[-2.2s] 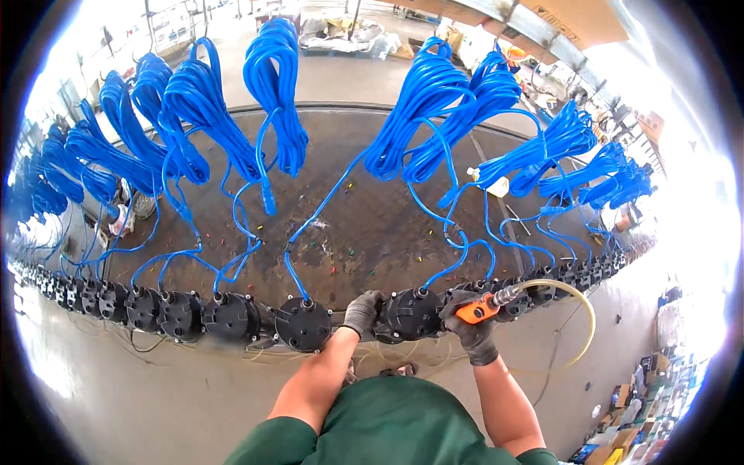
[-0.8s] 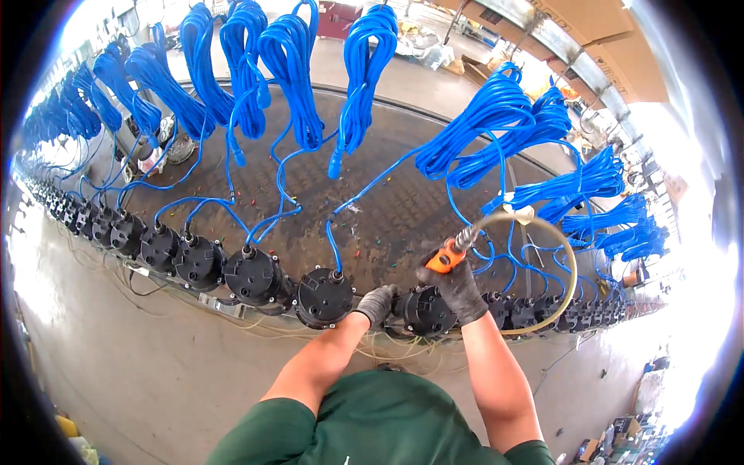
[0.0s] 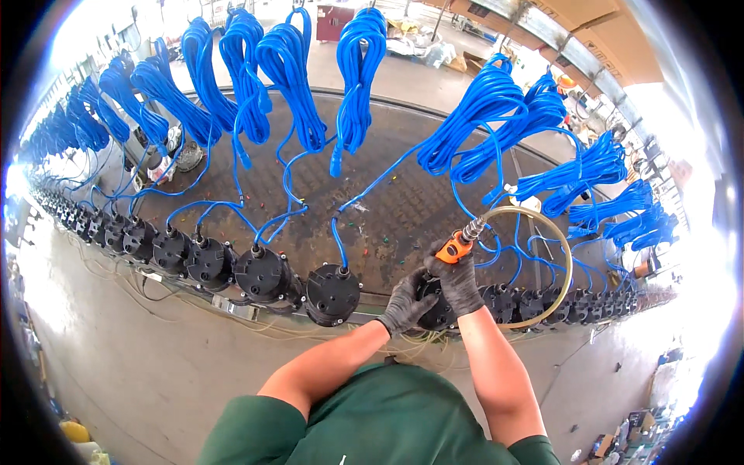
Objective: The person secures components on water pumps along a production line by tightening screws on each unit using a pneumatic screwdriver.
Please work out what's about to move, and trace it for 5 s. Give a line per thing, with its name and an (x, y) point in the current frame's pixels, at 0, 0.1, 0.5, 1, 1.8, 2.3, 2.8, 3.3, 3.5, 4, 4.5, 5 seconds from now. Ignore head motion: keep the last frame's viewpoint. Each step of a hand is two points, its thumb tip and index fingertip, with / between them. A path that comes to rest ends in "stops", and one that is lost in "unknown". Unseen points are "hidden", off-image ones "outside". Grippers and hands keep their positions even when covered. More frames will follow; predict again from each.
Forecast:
orange pneumatic screwdriver: (455, 248) (455, 249) (454, 249) (451, 250) (453, 248) (480, 267) (443, 287) (427, 294) (436, 296) (433, 290) stops
left hand: (438, 298)/(433, 271) (436, 296)/(432, 270) (436, 295)/(432, 269) (435, 294)/(432, 268) (392, 320)/(392, 310) (392, 318)/(392, 311) (391, 319)/(390, 311) (390, 318)/(390, 311) (414, 326)/(408, 305) (435, 328)/(428, 278) stops
right hand: (426, 261)/(437, 248) (427, 261)/(437, 249) (427, 261)/(437, 249) (423, 262)/(433, 246) (423, 264)/(431, 245) (443, 274)/(451, 250) (415, 299)/(422, 277) (404, 304)/(407, 296) (406, 307)/(412, 292) (408, 303)/(412, 295) (409, 302)/(413, 292) (405, 303)/(412, 286)

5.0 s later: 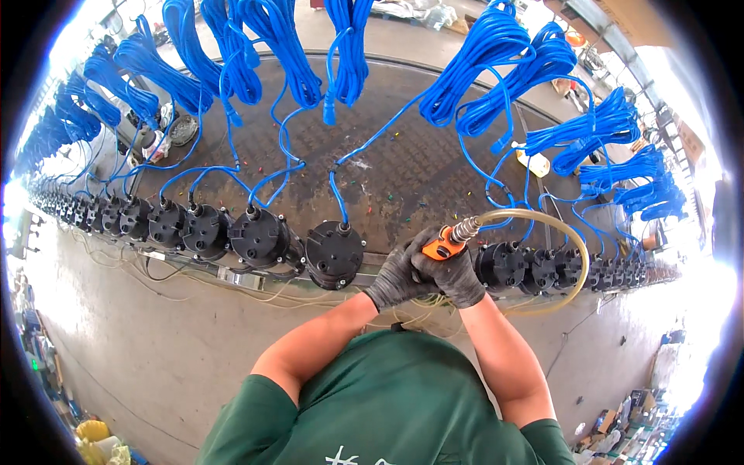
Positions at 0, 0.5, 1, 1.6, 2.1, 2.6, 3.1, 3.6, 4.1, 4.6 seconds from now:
orange pneumatic screwdriver: (443, 245) (516, 283) (482, 291) (464, 290) (452, 272) (456, 274) (464, 275) (463, 274) (516, 273) (546, 254)
steel water pump with black cap: (425, 267) (444, 256) (460, 256) (488, 270) (481, 271) (480, 280) (476, 274) (472, 275) (476, 273) (470, 266)
left hand: (441, 289)/(437, 233) (441, 290)/(446, 250) (440, 292)/(445, 251) (432, 287)/(435, 252) (418, 274)/(422, 256) (424, 271)/(430, 258) (429, 275)/(435, 258) (430, 272)/(434, 257) (444, 287)/(448, 259) (425, 282)/(443, 251)
right hand: (412, 261)/(419, 243) (484, 282)/(491, 265) (452, 304)/(454, 286) (445, 307)/(444, 274) (438, 291)/(440, 272) (437, 297)/(436, 273) (445, 297)/(444, 276) (443, 297)/(440, 275) (487, 295)/(485, 260) (522, 267)/(526, 235)

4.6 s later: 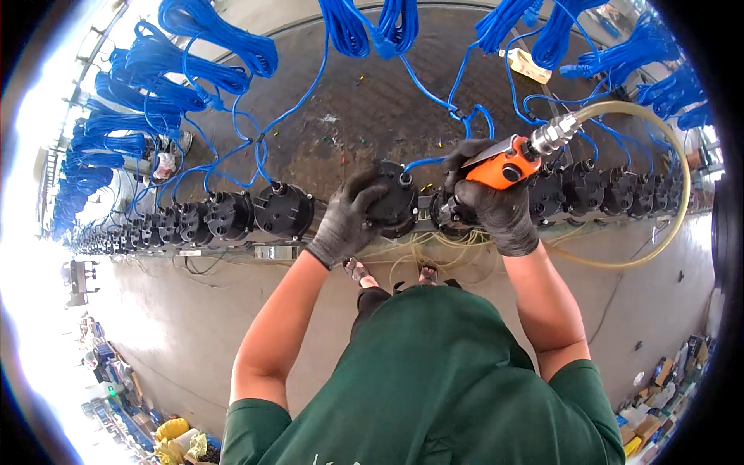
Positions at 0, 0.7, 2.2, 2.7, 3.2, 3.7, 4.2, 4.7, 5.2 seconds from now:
orange pneumatic screwdriver: (500, 166) (452, 181) (425, 191) (426, 189) (428, 185) (429, 181) (463, 169) (514, 168) (510, 169)
steel water pump with black cap: (389, 200) (380, 198) (380, 214) (382, 213) (385, 212) (386, 210) (390, 205) (379, 179) (377, 159)
left hand: (385, 225)/(387, 187) (439, 232)/(447, 224) (402, 196)/(411, 166) (405, 195)/(407, 166) (401, 195)/(407, 165) (401, 192)/(404, 164) (410, 187)/(404, 167) (377, 132)/(371, 127) (393, 98)/(387, 109)
right hand: (460, 190)/(464, 146) (414, 206)/(415, 169) (405, 225)/(395, 188) (399, 218)/(401, 198) (402, 213)/(402, 192) (402, 210)/(403, 186) (429, 201)/(430, 165) (518, 159)/(495, 146) (521, 161)/(492, 151)

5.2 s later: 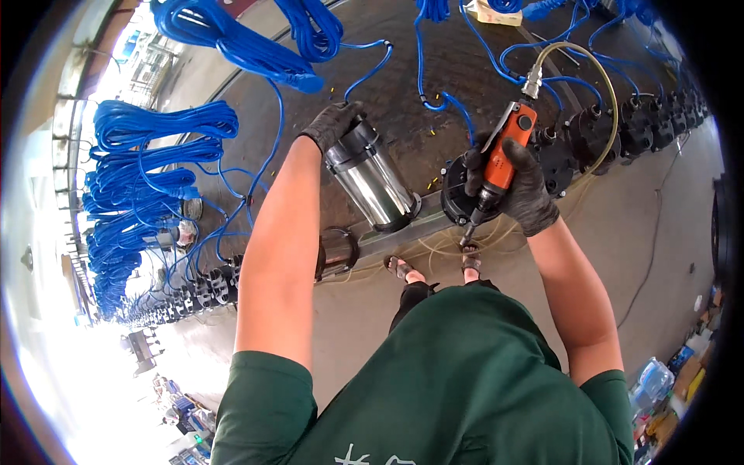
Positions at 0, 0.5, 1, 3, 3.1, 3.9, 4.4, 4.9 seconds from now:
orange pneumatic screwdriver: (505, 153) (503, 153) (503, 150) (508, 150) (505, 146) (628, 192) (618, 192) (581, 183)
steel water pump with black cap: (369, 177) (359, 179) (365, 191) (362, 195) (361, 207) (352, 230) (357, 235) (357, 235)
left hand: (363, 106)/(364, 118) (361, 117)/(365, 124) (367, 143)/(373, 141) (320, 140)/(313, 154) (337, 159)/(326, 167) (320, 201)/(317, 192) (504, 242)/(512, 235) (510, 220)/(514, 213)
right hand: (513, 142)/(479, 137) (507, 145)/(477, 138) (499, 146)/(480, 141) (499, 164)/(476, 131) (499, 165)/(477, 129) (603, 212)/(605, 154) (588, 206)/(596, 161) (545, 199)/(552, 157)

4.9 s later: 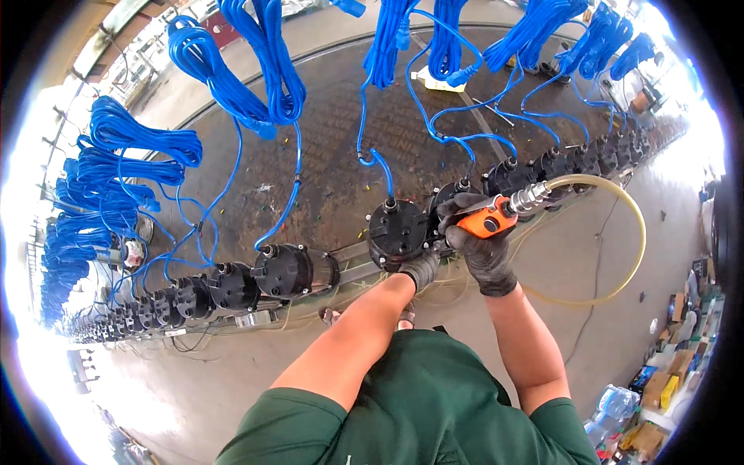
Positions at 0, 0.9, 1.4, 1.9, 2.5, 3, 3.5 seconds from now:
orange pneumatic screwdriver: (486, 220) (454, 220) (468, 215) (454, 223) (473, 218) (436, 177) (384, 171)
left hand: (436, 268)/(441, 262) (441, 264)/(443, 260) (438, 266)/(439, 264) (440, 270)/(440, 270) (385, 240)/(385, 225) stops
right hand: (452, 235)/(460, 201) (425, 240)/(426, 208) (437, 231)/(442, 193) (430, 239)/(428, 200) (440, 234)/(444, 214) (408, 190)/(412, 150) (360, 189)/(368, 165)

